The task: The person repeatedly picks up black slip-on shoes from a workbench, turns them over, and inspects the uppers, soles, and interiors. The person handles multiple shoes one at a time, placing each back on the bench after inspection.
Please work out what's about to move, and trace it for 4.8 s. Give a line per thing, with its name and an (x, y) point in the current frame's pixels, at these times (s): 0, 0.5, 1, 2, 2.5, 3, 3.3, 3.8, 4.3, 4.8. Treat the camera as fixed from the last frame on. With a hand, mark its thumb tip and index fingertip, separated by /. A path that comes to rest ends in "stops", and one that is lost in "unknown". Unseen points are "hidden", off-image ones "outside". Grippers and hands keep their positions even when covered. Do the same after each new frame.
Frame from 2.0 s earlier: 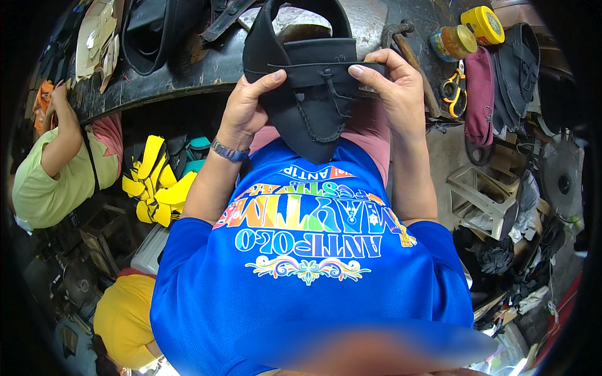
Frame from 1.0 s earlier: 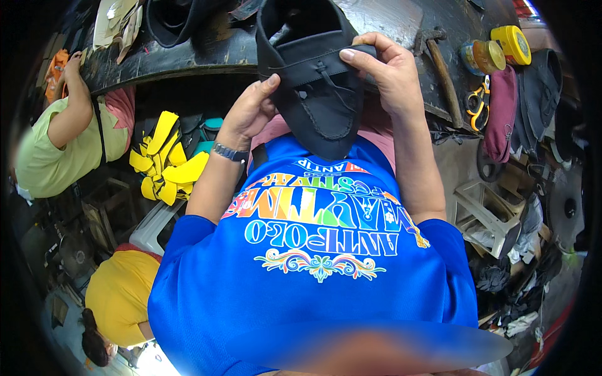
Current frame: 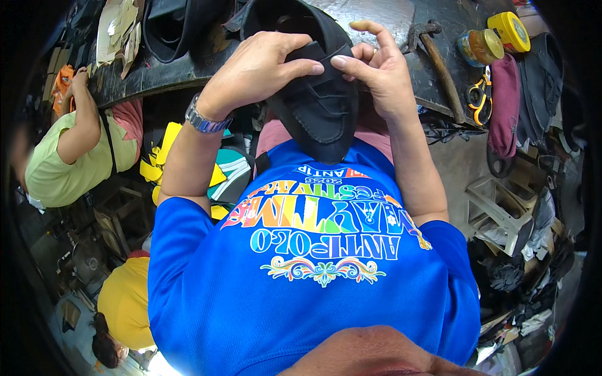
black loafer upper with strap: (310, 83) (301, 81) (296, 85) (301, 85) (299, 84) (299, 82) (298, 84) (297, 83) (294, 85) (293, 86)
left hand: (316, 67)/(303, 54) (284, 85)/(285, 75) (286, 85)/(284, 82) (298, 70)/(296, 67) (292, 48)/(298, 55) (297, 50)/(302, 54) (304, 55)/(305, 51) (292, 52)/(295, 52) (278, 58)/(285, 55) (264, 60)/(276, 54)
right hand: (339, 60)/(343, 37) (330, 64)/(328, 32) (319, 71)/(322, 70) (317, 64)/(326, 72) (311, 67)/(323, 71) (312, 64)/(323, 71) (308, 63)/(320, 69) (330, 73)/(315, 69) (325, 73)/(325, 45) (326, 70)/(318, 37)

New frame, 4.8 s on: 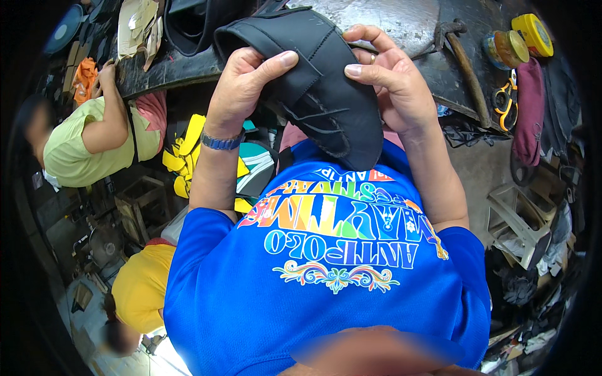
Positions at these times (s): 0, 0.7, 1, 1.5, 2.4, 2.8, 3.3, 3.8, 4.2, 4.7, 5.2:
black loafer upper with strap: (318, 83) (315, 84) (317, 84) (316, 83) (319, 84) (320, 83) (324, 83) (341, 88) (339, 76) (350, 68) (357, 65)
left hand: (288, 55)/(300, 50) (280, 58)/(292, 44) (287, 55)/(300, 49) (289, 52)/(299, 45) (308, 69)/(308, 50) (321, 64)/(323, 54) (324, 60)/(330, 53) (344, 82)/(333, 50) (348, 94)/(339, 63) (269, 53)/(244, 26) (303, 49)/(321, 44)
right hand: (351, 67)/(343, 33) (340, 73)/(328, 26) (341, 67)/(335, 55) (334, 60)/(332, 58) (339, 70)/(337, 52) (341, 68)/(340, 27) (334, 71)/(331, 54) (348, 67)/(341, 55) (353, 65)/(346, 55) (388, 53)/(369, 39) (413, 57)/(389, 41)

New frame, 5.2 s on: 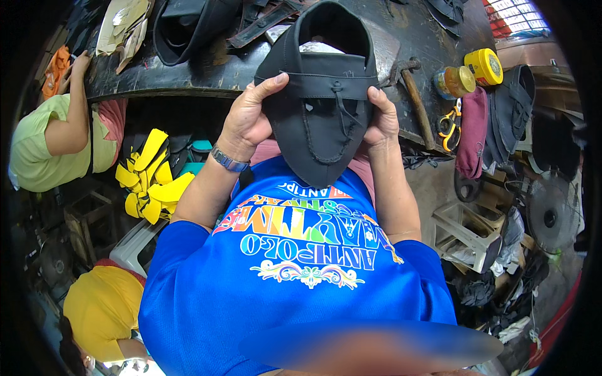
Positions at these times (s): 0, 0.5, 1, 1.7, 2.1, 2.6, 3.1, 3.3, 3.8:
black loafer upper with strap: (320, 94) (323, 100) (318, 99) (322, 98) (312, 92) (328, 89) (329, 86) (367, 52) (332, 39)
left hand: (276, 75)/(292, 72) (270, 76)/(301, 75) (269, 74)/(296, 73) (274, 72)/(292, 69) (264, 67)/(291, 64) (284, 63)/(310, 63) (288, 53)/(305, 53) (284, 34)/(292, 25) (274, 32)/(272, 11)
right hand: (370, 89)/(350, 74) (367, 87)/(337, 80) (366, 88)/(339, 80) (366, 98)/(349, 82) (359, 90)/(340, 74) (371, 85)/(356, 71) (371, 76)/(358, 68) (394, 62)/(391, 45) (383, 90)/(384, 65)

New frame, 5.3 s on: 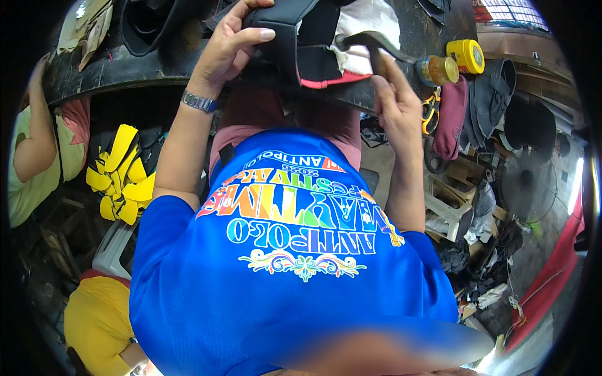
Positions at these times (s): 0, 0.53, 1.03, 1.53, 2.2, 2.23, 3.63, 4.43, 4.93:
black loafer upper with strap: (320, 39) (313, 59) (319, 61) (312, 63) (309, 65) (309, 64) (333, 77) (354, 84) (340, 94)
wooden-handled hammer: (381, 64) (362, 48) (395, 60) (356, 73) (361, 69) (363, 66) (392, 88) stops
left hand: (269, 40)/(266, 7) (274, 14)/(282, 2) (289, 9)/outside (293, 10)/outside (293, 11)/outside (294, 11)/outside (317, 3)/outside (320, 60)/(331, 57) (304, 69)/(317, 57)
right hand: (374, 82)/(380, 59) (363, 61)/(365, 40) (382, 80)/(391, 55) (354, 90)/(358, 66) (355, 82)/(361, 56) (356, 82)/(362, 56) (350, 130)/(349, 85) (404, 91)/(390, 71) (389, 105)/(375, 83)

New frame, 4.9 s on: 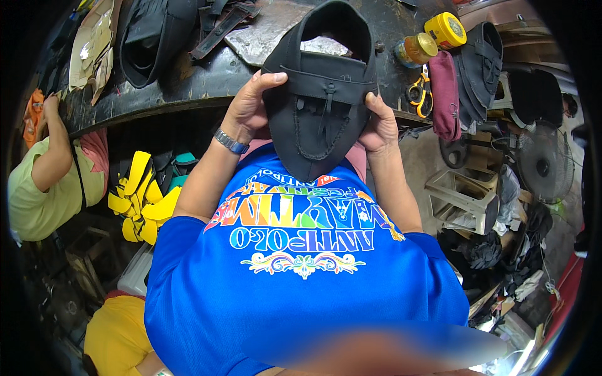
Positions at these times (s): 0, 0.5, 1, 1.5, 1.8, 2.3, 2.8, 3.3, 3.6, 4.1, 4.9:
black loafer upper with strap: (320, 92) (306, 91) (309, 99) (310, 99) (306, 92) (298, 95) (308, 90) (318, 90) (330, 85) (344, 78) (334, 81)
left hand: (280, 75)/(292, 63) (274, 74)/(287, 65) (294, 74)/(304, 67) (291, 67)/(305, 69) (280, 75)/(291, 65) (253, 73)/(269, 71) (262, 70)/(276, 70) (317, 94)/(310, 66) (314, 95)/(299, 80) (340, 80)/(325, 74) (335, 60)/(333, 55)
right hand: (368, 92)/(352, 75) (356, 84)/(382, 66) (334, 75)/(338, 59) (319, 86)/(333, 79) (358, 73)/(372, 47) (336, 93)/(324, 74) (341, 91)/(337, 68) (344, 75)/(325, 79) (346, 82)/(330, 79) (362, 83)/(351, 69) (361, 85)/(355, 69)

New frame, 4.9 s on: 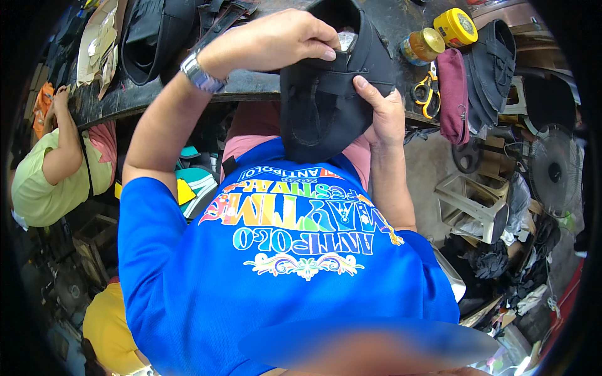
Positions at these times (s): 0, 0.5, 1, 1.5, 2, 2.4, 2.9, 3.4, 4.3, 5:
black loafer upper with strap: (331, 77) (330, 79) (316, 60) (311, 58) (311, 58) (311, 58) (311, 58) (308, 63) (306, 70) (313, 81)
black loafer upper with strap: (493, 59) (493, 59) (493, 60) (495, 52) (474, 71) (431, 56) (437, 66) stops
left hand: (330, 55)/(330, 50) (322, 80)/(338, 60) (310, 49)/(327, 28) (265, 49)/(272, 35) (275, 58)/(280, 46) (269, 67)/(272, 55) (275, 56)/(282, 41) (345, 34)/(331, 36) (331, 45)/(327, 46) (341, 52)/(332, 52)
right hand: (358, 81)/(353, 64) (364, 86)/(357, 84) (511, 63)/(511, 65) (520, 51)/(521, 57) (512, 56)/(514, 64) (436, 52)/(442, 43) (362, 54)/(364, 40) (345, 62)/(355, 44) (333, 58)/(341, 52) (341, 67)/(347, 64)

